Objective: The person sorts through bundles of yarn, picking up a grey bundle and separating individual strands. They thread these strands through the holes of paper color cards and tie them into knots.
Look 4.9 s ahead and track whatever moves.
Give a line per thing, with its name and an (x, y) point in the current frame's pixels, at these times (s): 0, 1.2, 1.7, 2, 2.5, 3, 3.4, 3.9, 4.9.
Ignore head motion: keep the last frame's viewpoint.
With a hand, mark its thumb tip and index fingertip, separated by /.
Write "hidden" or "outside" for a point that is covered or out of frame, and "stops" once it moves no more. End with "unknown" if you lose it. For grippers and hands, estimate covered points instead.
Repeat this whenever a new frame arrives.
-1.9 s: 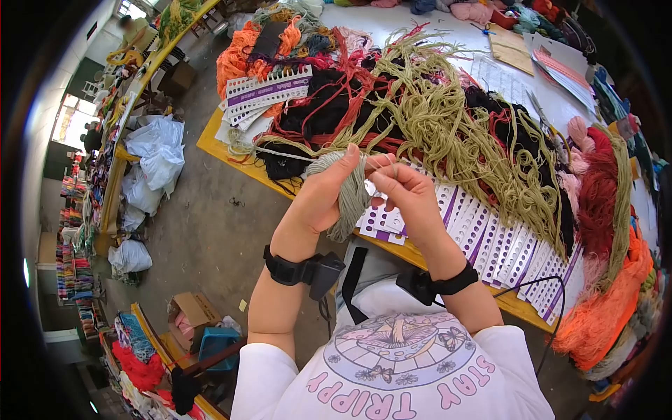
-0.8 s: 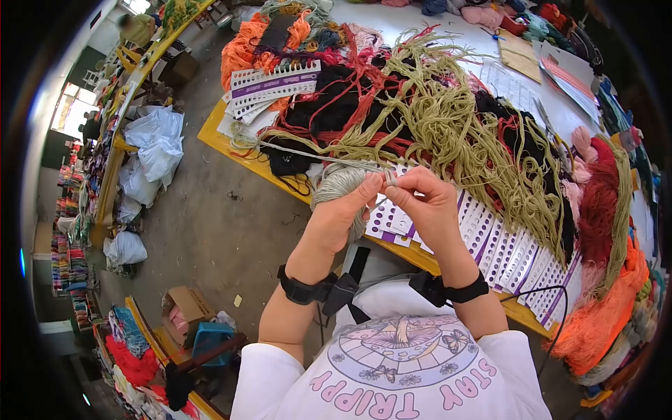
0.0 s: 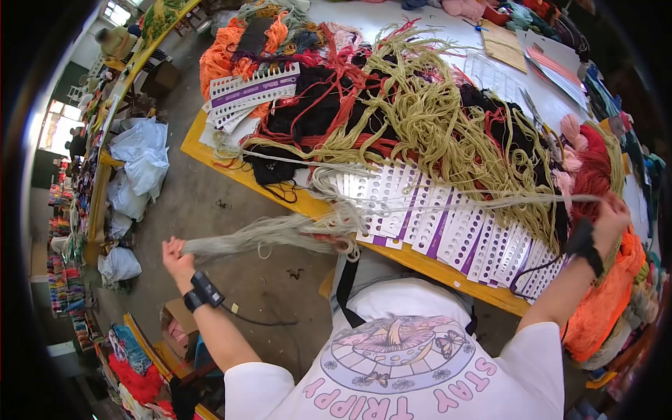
grey yarn bundle: (247, 237) (331, 178) (331, 172) (345, 179) (223, 178) (362, 193) (350, 188) (347, 187) (272, 228)
grey yarn strand: (494, 203) (407, 170) (402, 170) (450, 176) (314, 164) hidden hidden hidden hidden
grey yarn strand: hidden hidden hidden hidden hidden hidden (396, 183) (393, 184) (491, 211)
left hand: (166, 234)/(172, 227) (379, 166)/(380, 172) (370, 155)/(375, 160) (396, 175)/(392, 176) (216, 145)/(223, 146) (375, 153)/(404, 165) (379, 165)/(399, 170) (378, 164)/(394, 169) (186, 193)/(189, 188)
right hand: (610, 190)/(607, 191) (400, 171)/(404, 170) (398, 174)/(400, 169) (399, 164)/(405, 173) (396, 169)/(399, 163) (391, 185)/(384, 184) (412, 188)/(399, 184) (405, 190)/(395, 187) (592, 196)/(590, 200)

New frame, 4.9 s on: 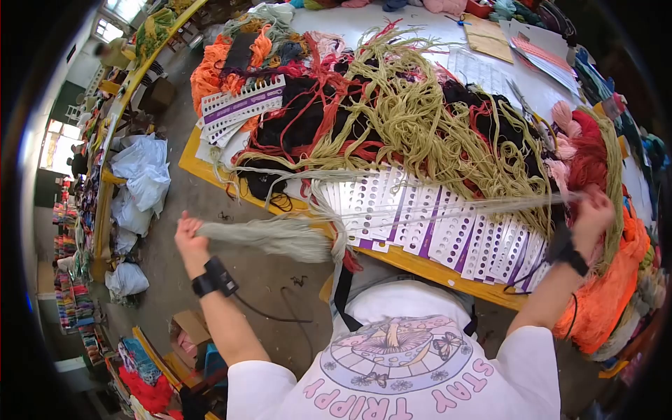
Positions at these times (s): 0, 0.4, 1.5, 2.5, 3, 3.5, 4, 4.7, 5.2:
grey yarn bundle: (268, 237) (322, 193) (329, 186) (198, 201) (261, 291) (339, 266) (338, 264) (349, 263) (354, 264)
grey yarn strand: (483, 207) (453, 184) (454, 185) (305, 171) hidden hidden hidden hidden hidden
bunch of knotted grey strands: hidden hidden hidden (305, 177) (298, 201) (319, 74) (361, 90) stops
olive green yarn strands: (422, 118) (422, 118) (422, 118) (422, 118) (422, 118) (422, 118) (422, 118) (440, 123) (454, 123)
white and purple punched card: hidden (383, 219) (383, 207) (369, 213) hidden hidden hidden hidden hidden
left hand: (184, 207)/(186, 203) (376, 178)/(383, 175) (379, 169)/(383, 173) (158, 178)/(171, 171) (311, 281)/(318, 274) (379, 262)/(379, 249) (380, 261)/(383, 248) (381, 260)/(388, 245) (385, 257)/(392, 246)
right hand: (587, 183)/(585, 187) (402, 169)/(389, 170) (391, 179)/(394, 174) (377, 189)/(382, 163) (302, 207)/(292, 206) (299, 33)/(302, 38) (298, 165)/(283, 140) (456, 127)/(455, 107) (478, 109)/(489, 88)

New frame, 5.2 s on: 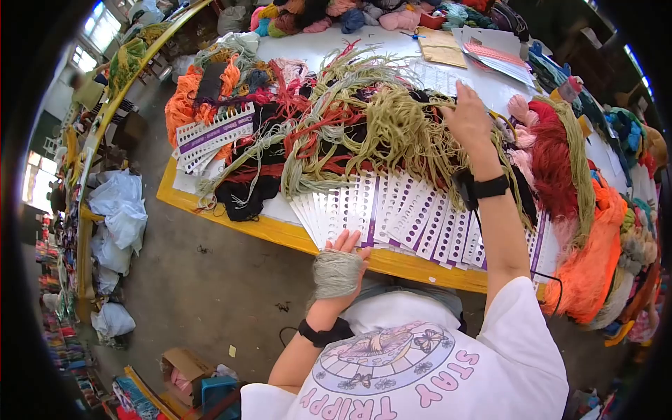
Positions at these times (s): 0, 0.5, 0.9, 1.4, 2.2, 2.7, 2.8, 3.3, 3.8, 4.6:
grey yarn bundle: (336, 273) (307, 280) (155, 234) (259, 92) (268, 152) (259, 153) (260, 153) (257, 156) (256, 156) (229, 159)
grey yarn strand: hidden hidden hidden hidden hidden (342, 189) (343, 188) (343, 191) (338, 190) (425, 165)
left hand: (364, 262)/(369, 251) (321, 262)/(327, 252) (59, 171)/(66, 160) (263, 38)/(289, 40) (333, 167)/(361, 171) (332, 179)/(342, 174) (331, 178)/(341, 173) (325, 176)/(338, 181) (325, 176)/(334, 174) (171, 161)/(174, 162)
right hand: (434, 113)/(442, 92) (402, 175)/(400, 151) (385, 237)/(379, 211) (374, 190)/(371, 186) (345, 188)/(342, 189) (348, 187)/(344, 186) (351, 184)/(346, 184) (356, 179)/(349, 186) (344, 188)/(342, 190) (561, 168)/(559, 176)

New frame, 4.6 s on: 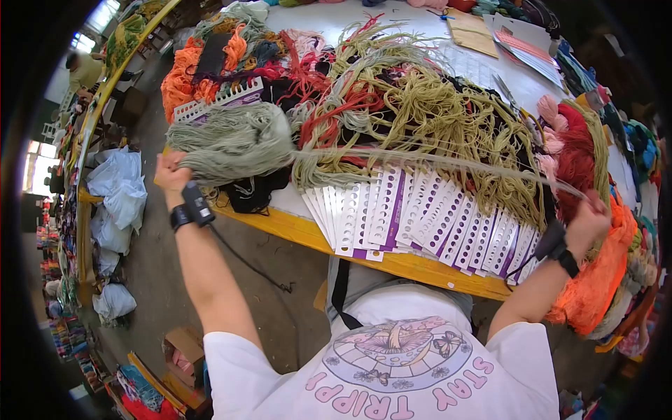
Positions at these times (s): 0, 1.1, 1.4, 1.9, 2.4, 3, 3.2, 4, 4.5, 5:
grey yarn bundle: (233, 142) (293, 144) (298, 142) (296, 143) (290, 145) (285, 144) (283, 145) (290, 148) (270, 137) (267, 134)
grey yarn strand: (452, 161) (468, 197) (471, 197) (470, 196) (470, 194) (390, 176) (392, 178) (397, 175) (367, 171) (368, 173)
left hand: (167, 146)/(170, 148) (386, 177)/(383, 182) (391, 178)/(393, 180) (382, 172)/(382, 171) (379, 169)/(373, 169) (372, 170)/(369, 163) (384, 185)/(375, 178) (388, 179)/(375, 181) (358, 155)/(354, 140) (330, 151)/(315, 156)
right hand: (591, 189)/(587, 196) (409, 180)/(411, 177) (409, 182)/(409, 176) (406, 184)/(408, 181) (404, 180)/(412, 174) (405, 186)/(408, 171) stops

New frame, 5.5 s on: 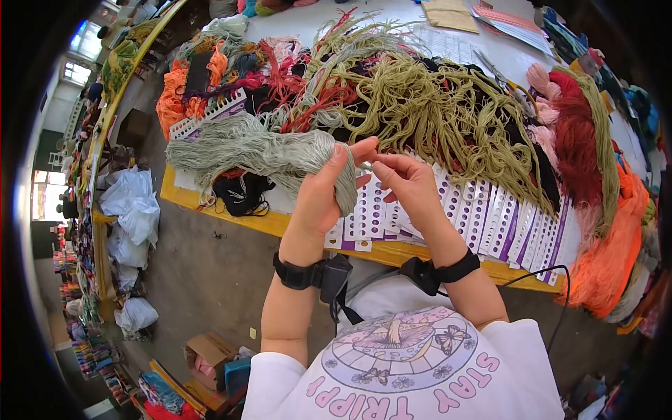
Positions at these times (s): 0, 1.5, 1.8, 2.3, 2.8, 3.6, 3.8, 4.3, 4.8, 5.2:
grey yarn bundle: (273, 150) (262, 160) (263, 161) (257, 161) (260, 159) (232, 154) (238, 151) (282, 149) stops
grey yarn strand: hidden (361, 169) (355, 175) (353, 176) (355, 172) (437, 133) (511, 156) (459, 175) stops
left hand: (339, 143)/(368, 143) (331, 164)/(358, 159) (340, 169)/(363, 164) (342, 170)/(346, 161) (342, 168)/(351, 163) (176, 161)/(176, 153) (206, 134)/(216, 143) (392, 167)/(389, 166) (384, 164)/(379, 168) (387, 163)/(387, 165)
right hand: (376, 168)/(373, 164) (373, 171)/(367, 174) (357, 184)/(355, 183) (356, 184)/(355, 183) (354, 183)/(352, 181) (575, 145)/(574, 143) (588, 148)/(580, 137) (397, 169)/(392, 163) (406, 164)/(409, 166) (400, 172)/(401, 167)

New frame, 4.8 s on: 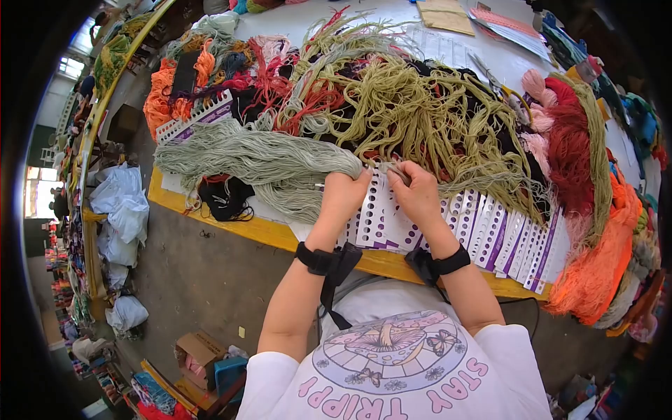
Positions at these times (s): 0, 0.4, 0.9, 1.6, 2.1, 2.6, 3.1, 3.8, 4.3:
grey yarn bundle: (268, 157) (268, 157) (276, 163) (244, 161) (250, 170) (243, 178) (244, 177) (248, 170) (222, 167)
grey yarn strand: (452, 187) (450, 188) (457, 184) (357, 177) hidden hidden hidden hidden hidden
grey yarn strand: hidden hidden hidden hidden hidden hidden (346, 199) (352, 188) (453, 179)
left hand: (369, 172)/(364, 175) (372, 172)/(373, 173) (383, 185)/(382, 183) (303, 146)/(337, 149) (333, 170)/(368, 165) (316, 179)/(349, 177) (334, 191)/(347, 178) (338, 185)/(343, 178) (166, 172)/(167, 165)
right hand: (392, 173)/(396, 175) (385, 181)/(387, 176) (389, 170)/(395, 177) (422, 151)/(416, 147) (390, 188)/(387, 181) (363, 189)/(355, 192) (354, 200)/(350, 199) (353, 195)/(352, 196) (616, 205)/(614, 198)

